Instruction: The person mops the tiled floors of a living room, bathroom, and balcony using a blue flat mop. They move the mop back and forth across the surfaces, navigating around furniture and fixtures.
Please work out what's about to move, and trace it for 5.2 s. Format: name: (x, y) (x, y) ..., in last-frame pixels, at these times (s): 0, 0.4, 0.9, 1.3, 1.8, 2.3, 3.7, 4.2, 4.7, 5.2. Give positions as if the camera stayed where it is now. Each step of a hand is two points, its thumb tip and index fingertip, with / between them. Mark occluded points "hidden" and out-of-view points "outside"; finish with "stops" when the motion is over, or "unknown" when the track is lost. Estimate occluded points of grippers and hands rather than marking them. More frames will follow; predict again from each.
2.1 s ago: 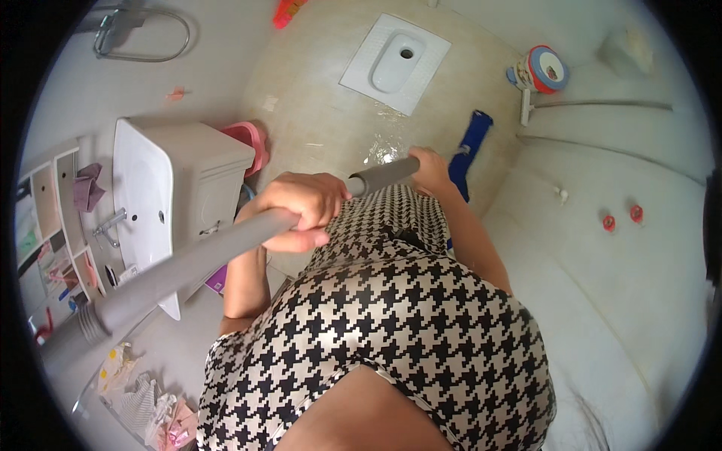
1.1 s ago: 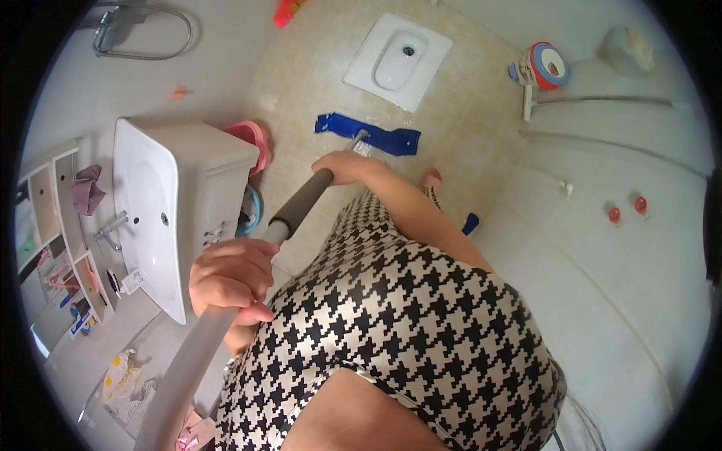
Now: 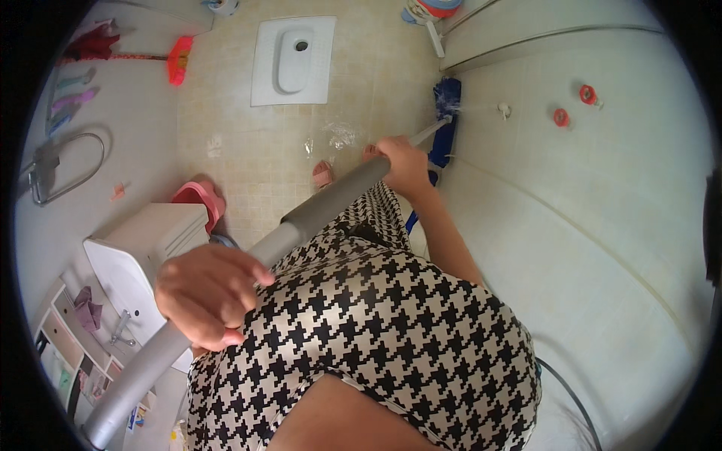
blue flat mop with silver handle: (338, 197) (353, 187) (366, 154) (333, 175) (324, 187) (395, 174) (290, 207) (376, 134) (395, 150) (305, 200)
left hand: (241, 341)/(222, 335) (262, 331)/(235, 312) (291, 224)/(259, 211) (239, 258)/(214, 255) (205, 309)/(188, 301) (298, 270)/(264, 259) (182, 378)/(143, 329) (393, 226)/(349, 211) (362, 271)/(350, 241) (142, 436)/(118, 370)
right hand: (372, 167)/(379, 157) (372, 160)/(382, 152) (384, 143)/(392, 140) (360, 155)/(369, 151) (360, 157)/(366, 154) (500, 138)/(519, 138) (314, 201)/(315, 182) (369, 124)/(372, 117) (396, 136)/(399, 128) (320, 187)/(326, 180)

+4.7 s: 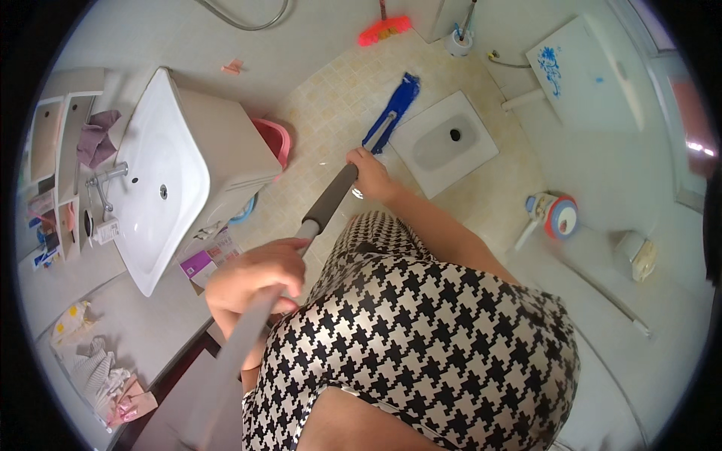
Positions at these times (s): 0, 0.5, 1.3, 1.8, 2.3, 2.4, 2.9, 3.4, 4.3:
blue flat mop with silver handle: (332, 197) (268, 274) (247, 293) (274, 295) (253, 300) (244, 306) (267, 204) (272, 232) (313, 191)
left hand: (300, 316)/(286, 298) (180, 434)/(168, 402) (192, 442)/(166, 412) (211, 436)/(191, 408) (193, 446)/(169, 416) outside/(157, 424) (189, 313)/(186, 310) (193, 329)/(198, 320) (320, 256)/(301, 257)
right hand: (351, 172)/(348, 165) (297, 250)/(301, 241) (285, 262)/(284, 255) (320, 278)/(310, 268) (305, 276)/(293, 267) (297, 279)/(285, 269) (295, 182)/(288, 169) (287, 230)/(282, 215) (322, 183)/(318, 172)

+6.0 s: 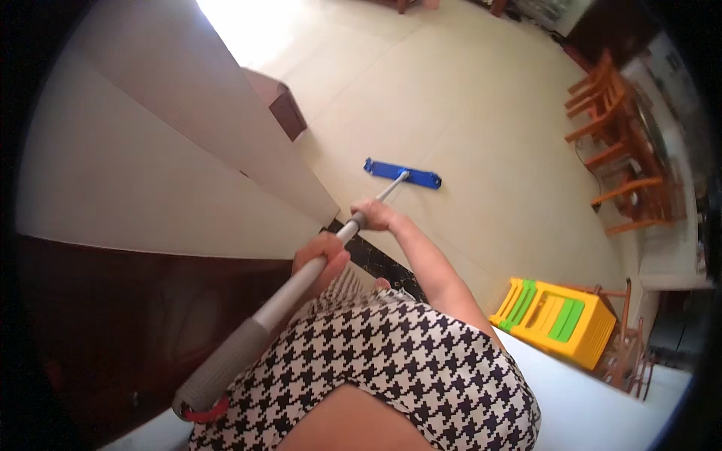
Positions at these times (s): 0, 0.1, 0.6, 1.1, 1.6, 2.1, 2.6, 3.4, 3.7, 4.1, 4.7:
blue flat mop with silver handle: (352, 227) (345, 225) (330, 250) (321, 253) (311, 259) (341, 238) (371, 209) (366, 218) (387, 211) (406, 203) (400, 194)
left hand: (344, 260)/(332, 266) (337, 254)/(327, 262) (326, 296)/(309, 296) (296, 326)/(283, 315) (280, 331)/(264, 325) (328, 286)/(309, 284) (355, 242)/(349, 250) (363, 274)/(347, 268) (382, 244)/(375, 250) (402, 240)/(396, 241) (394, 244)/(384, 239)
right hand: (356, 229)/(352, 219) (351, 220)/(349, 212) (338, 247)/(336, 241) (322, 265)/(317, 254) (316, 266)/(312, 255) (342, 241)/(343, 233) (370, 210)/(365, 202) (364, 214)/(362, 208) (385, 208)/(382, 204) (402, 197)/(398, 196) (392, 189)/(394, 184)

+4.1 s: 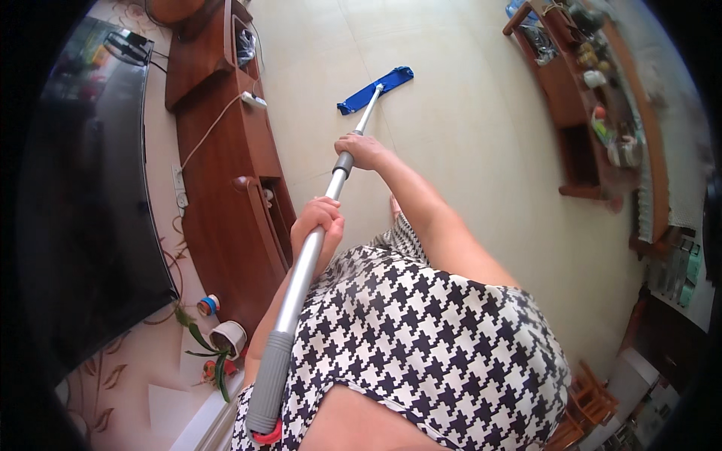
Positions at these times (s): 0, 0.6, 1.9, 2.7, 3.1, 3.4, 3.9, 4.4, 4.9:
blue flat mop with silver handle: (343, 166) (331, 161) (333, 165) (320, 169) (332, 161) (323, 167) (317, 191) (301, 181) (291, 197)
left hand: (339, 221)/(330, 228) (334, 230)/(317, 231) (336, 214)/(326, 225) (326, 227)/(312, 233) (331, 228)/(317, 233) (317, 237)/(301, 243) (316, 255)/(303, 261) (294, 265)/(278, 270) (281, 280)/(262, 279)
right hand: (347, 156)/(343, 156) (333, 153)/(330, 147) (338, 155)/(333, 154) (325, 160)/(320, 157) (332, 152)/(330, 147) (327, 159)/(323, 154) (321, 182)/(319, 175) (309, 169)/(306, 164) (296, 186)/(302, 175)

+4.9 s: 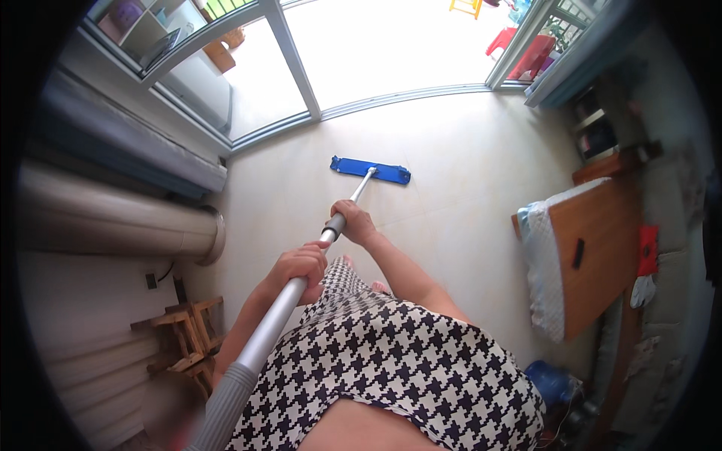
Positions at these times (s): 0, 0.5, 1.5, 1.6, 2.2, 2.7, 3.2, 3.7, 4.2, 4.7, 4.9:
blue flat mop with silver handle: (333, 228) (315, 252) (305, 241) (319, 238) (309, 232) (372, 237) (315, 260) (319, 261) (369, 252) (337, 227) (323, 239)
left hand: (324, 288)/(309, 283) (311, 315)/(296, 310) (241, 340)/(227, 329) (289, 319)/(270, 312) (277, 335)/(254, 325) (322, 298)/(301, 294) (225, 365)/(210, 352) (278, 356)/(264, 346) (323, 319)/(309, 303) (265, 288)/(251, 268) (271, 337)/(250, 320)
right hand: (329, 222)/(337, 214) (313, 244)/(323, 234) (313, 231)/(313, 220) (319, 228)/(320, 218) (314, 224)/(313, 213) (385, 224)/(388, 220) (330, 250)/(327, 240) (325, 250)/(324, 242) (372, 241)/(380, 238) (335, 225)/(339, 214) (324, 231)/(326, 222)

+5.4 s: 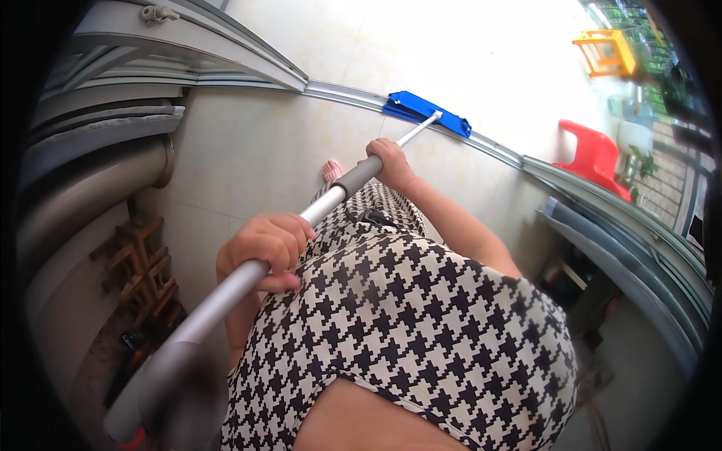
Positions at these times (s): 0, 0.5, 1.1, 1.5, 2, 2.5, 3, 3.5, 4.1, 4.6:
blue flat mop with silver handle: (358, 177) (291, 189) (327, 197) (346, 176) (286, 186) (402, 145) (426, 131) (452, 121) (426, 112) (356, 129)
left hand: (301, 284)/(271, 273) (224, 363)/(205, 347) (256, 332)/(241, 311) (260, 246)/(242, 242) (200, 344)/(185, 315) (343, 194)/(328, 186) (383, 208)/(362, 193) (425, 158)/(403, 150) (400, 95)/(385, 101) (316, 103)/(275, 129)
right hand: (358, 162)/(371, 155) (300, 171)/(299, 160) (342, 182)/(342, 173) (357, 170)/(360, 161) (305, 173)/(299, 163) (413, 138)/(411, 133) (437, 127)/(430, 120) (451, 124)/(446, 116) (415, 119)/(414, 110) (340, 141)/(341, 131)

